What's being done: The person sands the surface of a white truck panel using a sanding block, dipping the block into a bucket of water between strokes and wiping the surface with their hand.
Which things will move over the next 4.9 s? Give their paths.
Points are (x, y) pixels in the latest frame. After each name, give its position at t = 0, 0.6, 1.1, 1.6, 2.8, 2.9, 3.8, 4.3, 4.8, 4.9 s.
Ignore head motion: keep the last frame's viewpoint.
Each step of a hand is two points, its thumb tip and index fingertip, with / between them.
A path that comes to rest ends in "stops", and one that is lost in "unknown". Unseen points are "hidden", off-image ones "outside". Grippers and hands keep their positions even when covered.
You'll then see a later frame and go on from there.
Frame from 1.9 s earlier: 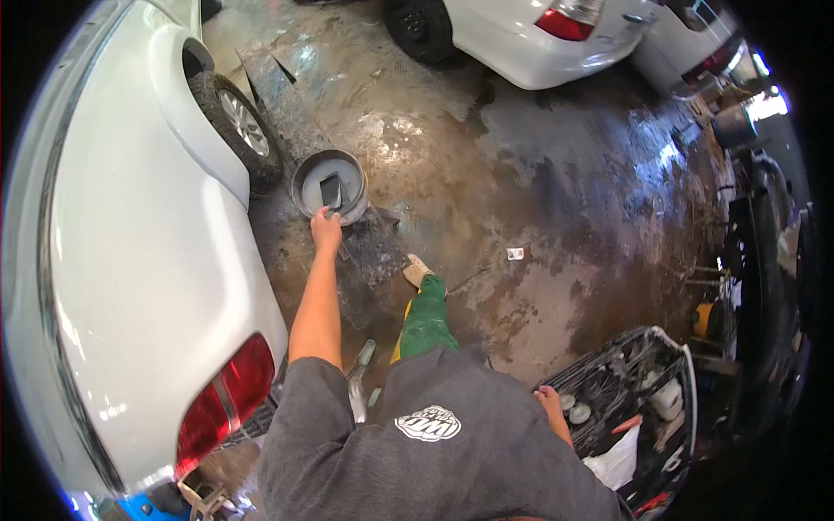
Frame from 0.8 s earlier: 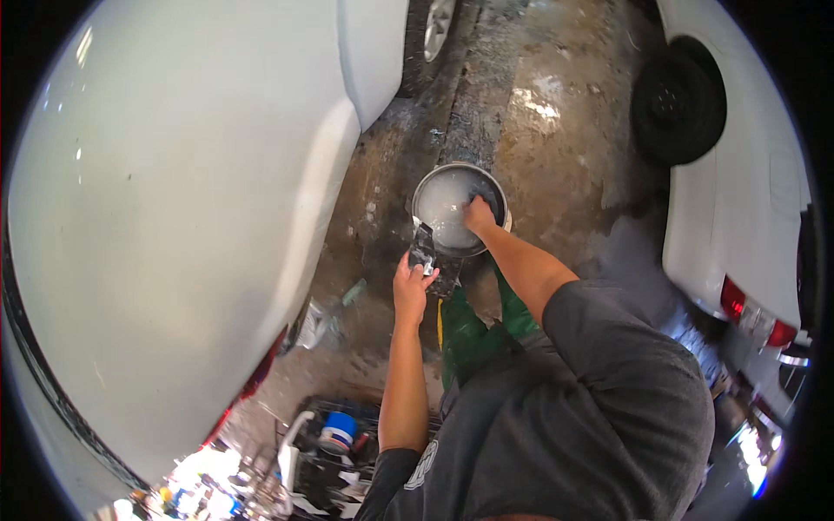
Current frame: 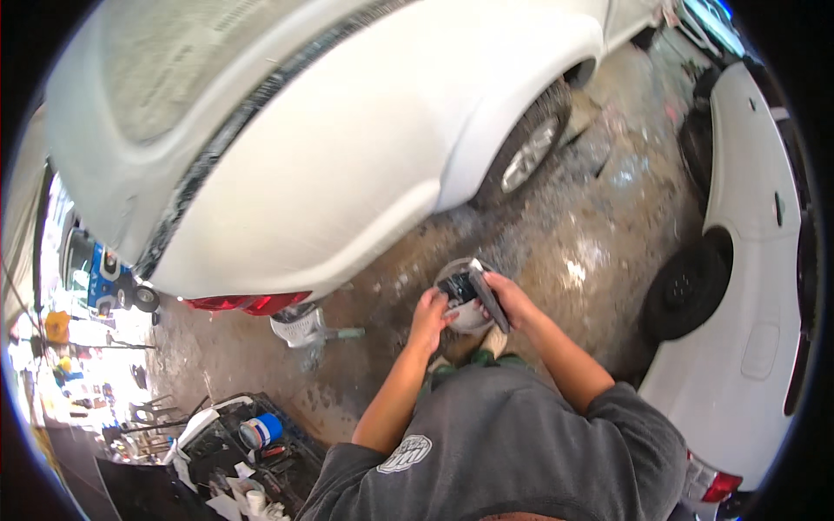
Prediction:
dark rectangular sanding block: (489, 300) (461, 308) (430, 297) (423, 300) (296, 166) (270, 113) (285, 42) (254, 77) (329, 19) outside
black sandpaper sheet: (456, 288) (430, 297) (416, 291) (412, 292) (285, 163) (257, 111) (274, 41) (245, 77) (321, 16) outside
left hand: (446, 295)/(443, 288) (422, 285)/(422, 271) (408, 295)/(409, 266) (412, 299)/(415, 269) (226, 211)/(231, 184) (127, 146)/(124, 122) unknown
right hand: (487, 272)/(477, 289) (451, 317)/(453, 280) (424, 314)/(434, 268) (417, 320)/(423, 272) (288, 194)/(295, 136) (255, 146)/(266, 88) (255, 61)/(267, 44) (252, 73)/(264, 49) (316, 25)/(324, 6) outside

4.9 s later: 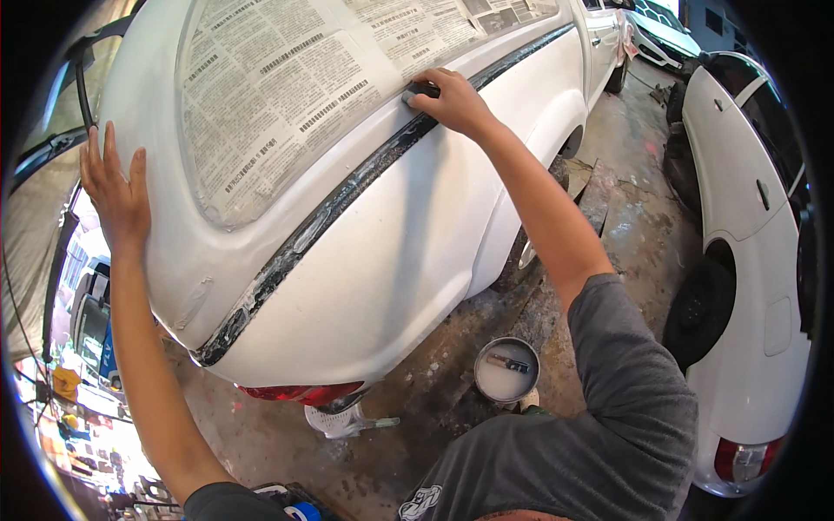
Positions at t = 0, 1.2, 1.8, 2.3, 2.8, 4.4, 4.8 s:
dark rectangular sanding block: (425, 94) (424, 92) (449, 75) (403, 108) (351, 167) (607, 275) (642, 309)
black sandpaper sheet: (418, 91) (419, 89) (444, 73) (397, 106) (339, 157) (605, 273) (640, 306)
left hand: (138, 149)/(112, 119) (125, 168)/(103, 138) (134, 154)/(115, 123) (139, 150)/(119, 119) (141, 148)/(119, 119) (361, 199)/(337, 158) (397, 153)/(373, 117)
right hand: (410, 102)/(413, 87) (414, 101)/(419, 87) (430, 84)/(434, 73) (383, 121)/(394, 109) (321, 171)/(337, 156) (597, 278)/(604, 270) (661, 392)/(667, 390)

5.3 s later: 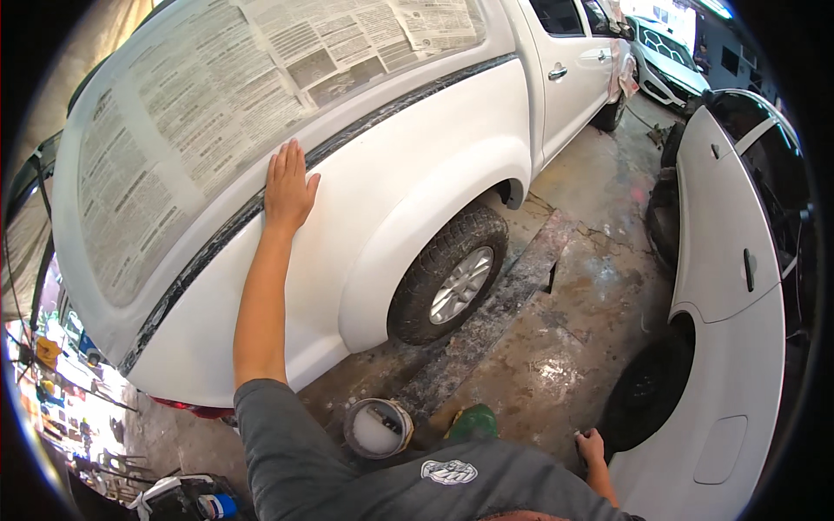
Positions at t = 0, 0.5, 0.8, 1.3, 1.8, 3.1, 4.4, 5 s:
dark rectangular sanding block: (581, 439) (583, 392) (557, 323) (526, 280) (509, 273) (373, 421) (371, 408) (371, 408)
black sandpaper sheet: (580, 435) (582, 384) (552, 316) (520, 278) (497, 275) (379, 426) (448, 235) (399, 163)
left hand: (319, 172)/(298, 145) (387, 125)/(368, 100) (430, 106)/(410, 81) (384, 119)/(368, 98) (341, 189)/(319, 172) (389, 434)/(378, 436) (424, 243)/(419, 240) (366, 166)/(363, 162)
right hand: (579, 438)/(587, 440) (574, 383)/(583, 384) (544, 320)/(552, 316) (514, 283)/(518, 275) (493, 277)/(488, 272) (380, 415)/(377, 414) (465, 243)/(438, 233) (403, 145)/(383, 143)

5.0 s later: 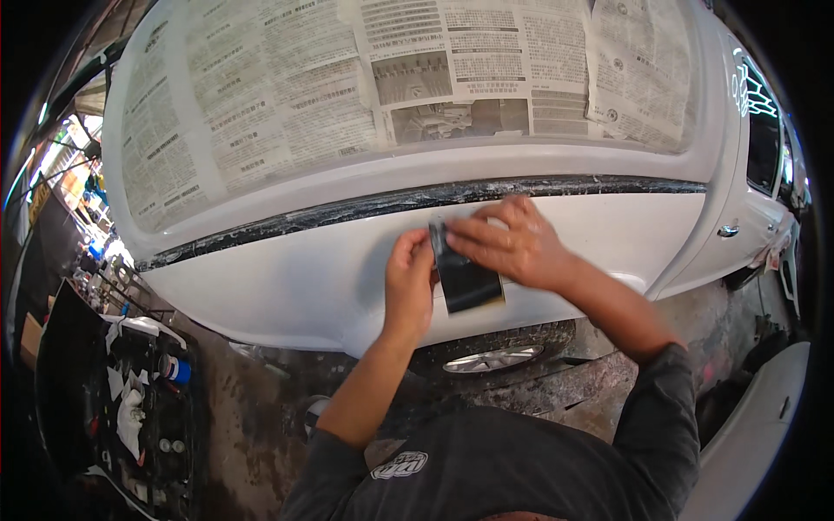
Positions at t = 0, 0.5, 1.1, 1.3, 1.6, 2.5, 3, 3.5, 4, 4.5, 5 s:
black sandpaper sheet: (465, 271) (431, 198) (431, 201) (436, 201) (426, 207) (479, 200) (439, 204) (383, 212) (486, 199) (562, 195) (567, 193)
left hand: (429, 244)/(430, 233) (411, 199)/(402, 188) (404, 222)/(403, 216) (406, 275)/(408, 267) (411, 365)/(413, 366) (366, 437)/(368, 439) (366, 432)/(369, 434) (369, 436)/(371, 439) (366, 434)/(369, 440) (377, 434)/(378, 440) (391, 440)/(394, 444)
right hand: (483, 254)/(455, 240) (447, 193)/(427, 177) (444, 206)/(422, 183) (450, 205)/(424, 179) (443, 202)/(413, 172) (482, 197)/(452, 169) (447, 200)/(421, 176) (389, 207)/(365, 182) (485, 202)/(460, 167) (559, 194)/(533, 165) (569, 192)/(545, 160)

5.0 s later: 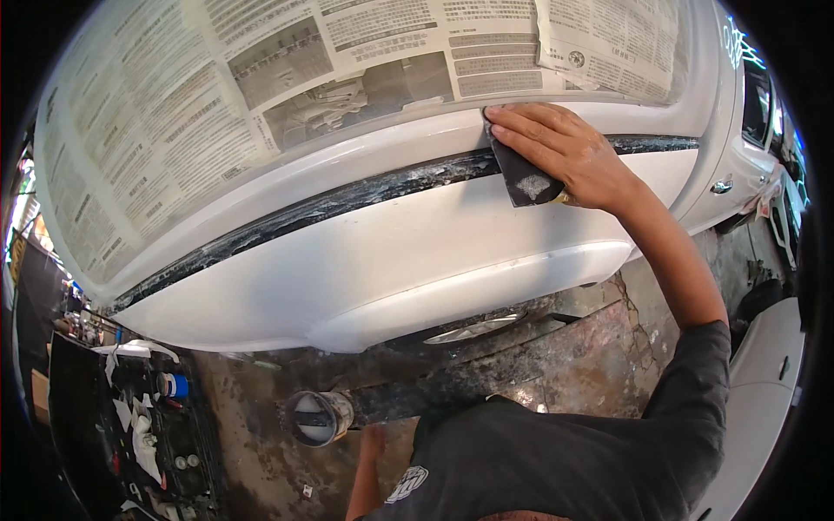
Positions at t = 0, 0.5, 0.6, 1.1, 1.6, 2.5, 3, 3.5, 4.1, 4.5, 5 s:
black sandpaper sheet: (524, 167) (502, 169) (421, 190) (393, 194) (569, 155) (592, 157) (610, 156) (597, 157) (559, 159) (537, 161) (502, 169)
left hand: (383, 426)/(386, 428) (380, 415)/(382, 415) (381, 414)/(383, 412) (398, 391)/(398, 383) (359, 204)/(332, 164) (466, 160)/(465, 120) (451, 159)/(453, 121) (445, 160)/(453, 120) (432, 159)/(438, 118) (373, 176)/(370, 135) (411, 183)/(404, 144)
right hand: (527, 163)/(490, 128) (499, 181)/(461, 133) (434, 194)/(390, 151) (418, 185)/(367, 155) (576, 158)/(544, 119) (596, 158)/(574, 121) (610, 155)/(588, 122) (599, 156)/(578, 122) (564, 155)/(543, 126) (542, 158)/(516, 130) (519, 162)/(489, 134)

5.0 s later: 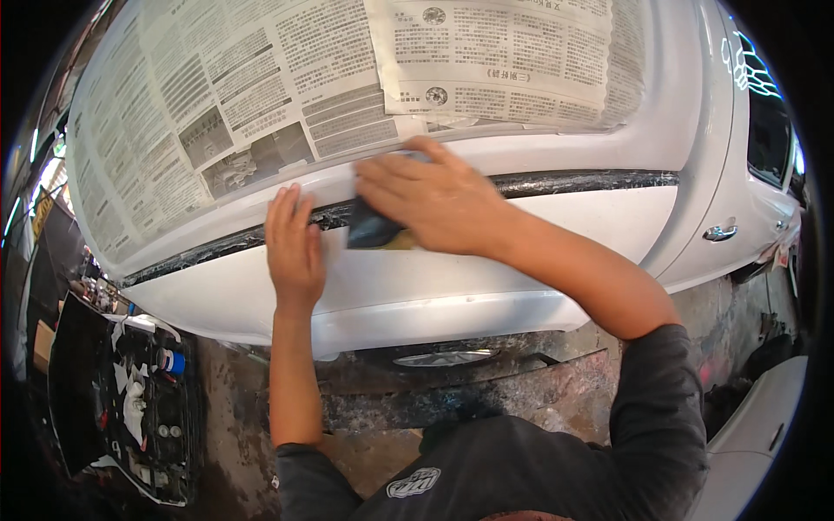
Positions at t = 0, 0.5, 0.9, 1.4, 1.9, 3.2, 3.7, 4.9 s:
black sandpaper sheet: (378, 215) (558, 246) (520, 220) (376, 218) (399, 205) (485, 182) (489, 180) (528, 186)
left hand: (310, 224)/(304, 191) (428, 214)/(423, 171) (474, 207)/(478, 163) (324, 511)/(316, 449) (210, 503)/(216, 480) (330, 354)/(328, 367) (343, 343)/(342, 353) (379, 304)/(384, 294)
right hand: (397, 207)/(367, 182) (563, 255)/(554, 207) (533, 227)/(528, 181) (412, 219)/(384, 184) (410, 210)/(382, 168) (467, 204)/(479, 152) (487, 203)/(486, 151) (541, 204)/(547, 157)

